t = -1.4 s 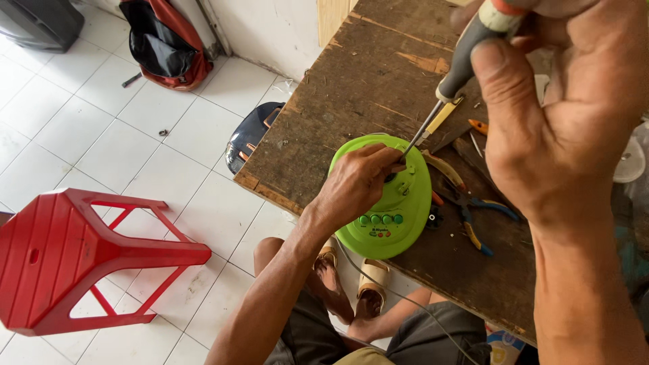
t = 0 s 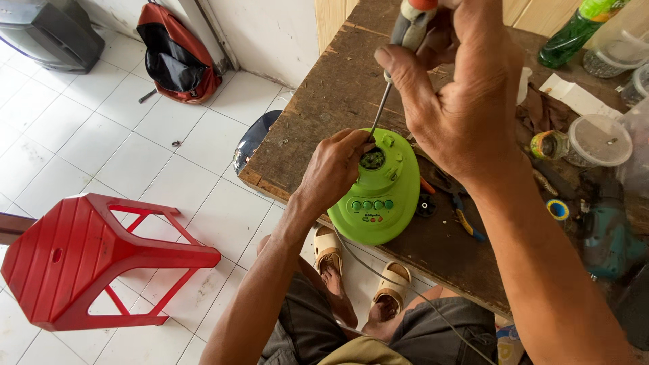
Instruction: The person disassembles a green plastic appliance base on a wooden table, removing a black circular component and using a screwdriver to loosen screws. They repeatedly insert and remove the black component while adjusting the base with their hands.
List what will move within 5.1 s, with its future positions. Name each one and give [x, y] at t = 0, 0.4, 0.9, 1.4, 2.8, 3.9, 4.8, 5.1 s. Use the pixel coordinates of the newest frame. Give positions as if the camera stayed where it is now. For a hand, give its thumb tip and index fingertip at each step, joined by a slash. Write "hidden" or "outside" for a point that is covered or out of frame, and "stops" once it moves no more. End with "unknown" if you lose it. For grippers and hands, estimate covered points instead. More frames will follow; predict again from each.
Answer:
long screwdriver with grey and orange handle: [391, 75] [384, 67] [436, 68] [505, 186] [478, 195] stops
left hand: [368, 144]/[374, 144] [361, 143]/[369, 145] [368, 149]/[373, 139] [367, 157]/[366, 166] [378, 179]/[359, 146] stops
right hand: [386, 44]/[418, 7] [394, 24]/[413, 18] [458, 37]/outside [514, 208]/[541, 203] [486, 219]/[494, 209] stops

